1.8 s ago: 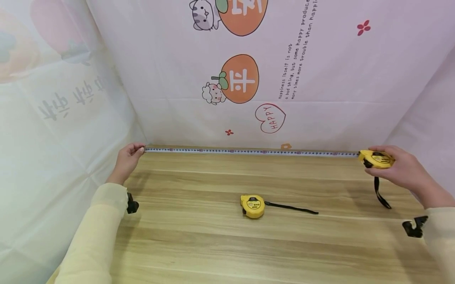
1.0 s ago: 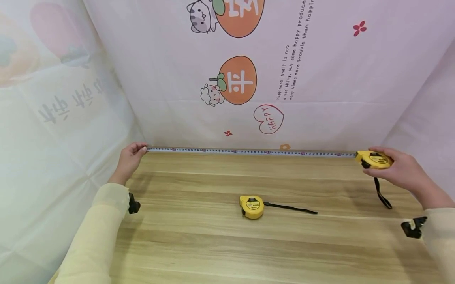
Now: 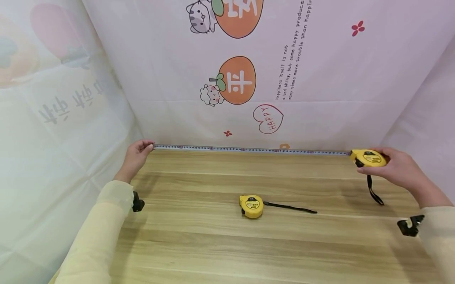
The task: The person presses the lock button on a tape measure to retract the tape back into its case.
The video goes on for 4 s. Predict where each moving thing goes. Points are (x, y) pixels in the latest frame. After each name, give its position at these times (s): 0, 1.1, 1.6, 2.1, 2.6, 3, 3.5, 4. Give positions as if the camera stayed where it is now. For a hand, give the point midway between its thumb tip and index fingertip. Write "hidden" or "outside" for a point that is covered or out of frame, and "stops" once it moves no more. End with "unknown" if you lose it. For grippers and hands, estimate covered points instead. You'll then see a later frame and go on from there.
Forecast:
yellow tape measure with black strap: (369, 159) (361, 156) (358, 155) (356, 154) stops
left hand: (158, 144) (165, 143) (170, 144) (174, 145) stops
right hand: (369, 159) (361, 156) (358, 155) (357, 155) stops

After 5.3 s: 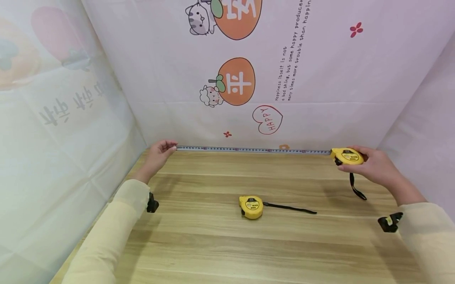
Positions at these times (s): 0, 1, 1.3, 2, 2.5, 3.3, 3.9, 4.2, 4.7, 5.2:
yellow tape measure with black strap: (348, 157) (342, 156) (341, 156) (340, 157) (338, 155) (337, 156) (337, 155) (336, 155) stops
left hand: (181, 146) (184, 147) (185, 147) (188, 148) (191, 147) (195, 147) (198, 147) stops
right hand: (348, 157) (343, 156) (342, 156) (341, 156) (340, 155) (339, 156) (340, 155) (338, 155) (336, 155) (334, 155)

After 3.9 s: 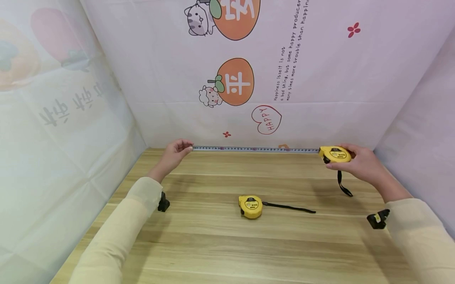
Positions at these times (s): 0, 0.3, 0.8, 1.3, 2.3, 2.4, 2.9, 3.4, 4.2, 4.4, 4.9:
yellow tape measure with black strap: (336, 155) (334, 154) (332, 154) (332, 154) (328, 154) (328, 154) (326, 154) (325, 154) (319, 155) (318, 156) (314, 156)
left hand: (197, 147) (199, 147) (200, 147) (200, 148) (203, 148) (204, 148) (204, 148) (206, 148) (209, 149) stops
right hand: (338, 155) (337, 154) (334, 154) (333, 155) (329, 154) (329, 154) (327, 153) (326, 154) (321, 156) (320, 156) (316, 156)

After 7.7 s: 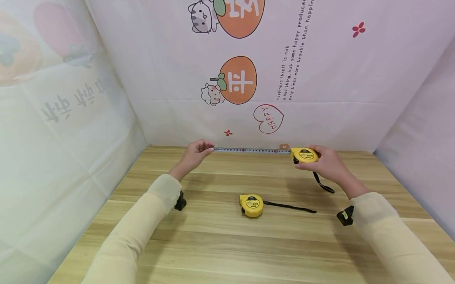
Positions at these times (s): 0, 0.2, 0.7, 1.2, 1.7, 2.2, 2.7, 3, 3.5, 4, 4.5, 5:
yellow tape measure with black strap: (305, 156) (304, 156) (302, 156) (301, 156) (300, 156) (299, 156) (296, 155) (296, 155) (295, 155) (293, 155) stops
left hand: (219, 148) (219, 148) (221, 148) (222, 149) (224, 149) (225, 149) (228, 149) (229, 149) (231, 150) (233, 150) stops
right hand: (307, 156) (306, 156) (304, 156) (303, 156) (301, 156) (300, 156) (298, 156) (297, 156) (296, 157) (294, 157) stops

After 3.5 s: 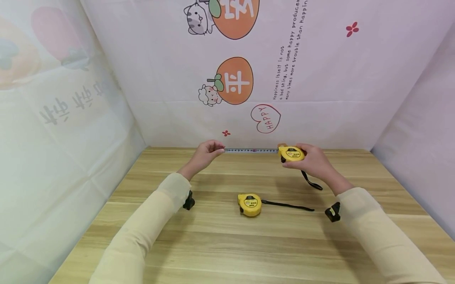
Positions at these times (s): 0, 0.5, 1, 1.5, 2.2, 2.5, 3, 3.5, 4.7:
yellow tape measure with black strap: (291, 154) (290, 154) (288, 154) (287, 155) (285, 155) (284, 155) (283, 155) (282, 156) (279, 156)
left hand: (229, 149) (231, 150) (231, 150) (233, 150) (236, 151) (236, 151) (238, 152) (239, 152) (243, 153)
right hand: (293, 156) (291, 156) (289, 156) (288, 156) (286, 156) (285, 155) (281, 155) stops

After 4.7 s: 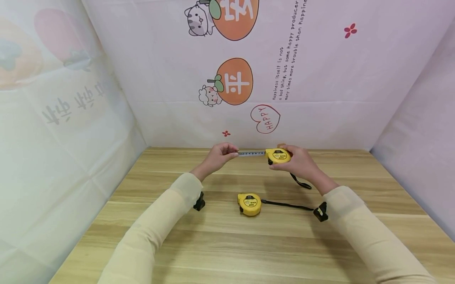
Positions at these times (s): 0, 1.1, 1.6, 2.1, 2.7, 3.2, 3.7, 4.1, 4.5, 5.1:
yellow tape measure with black strap: (279, 156) (276, 157) (274, 158) (272, 157) (270, 157) (270, 157) (267, 158) stops
left hand: (243, 153) (246, 154) (248, 154) (249, 154) (251, 154) (252, 154) (254, 154) stops
right hand: (279, 157) (277, 158) (274, 159) (272, 160) (271, 161) (270, 160) (268, 160) stops

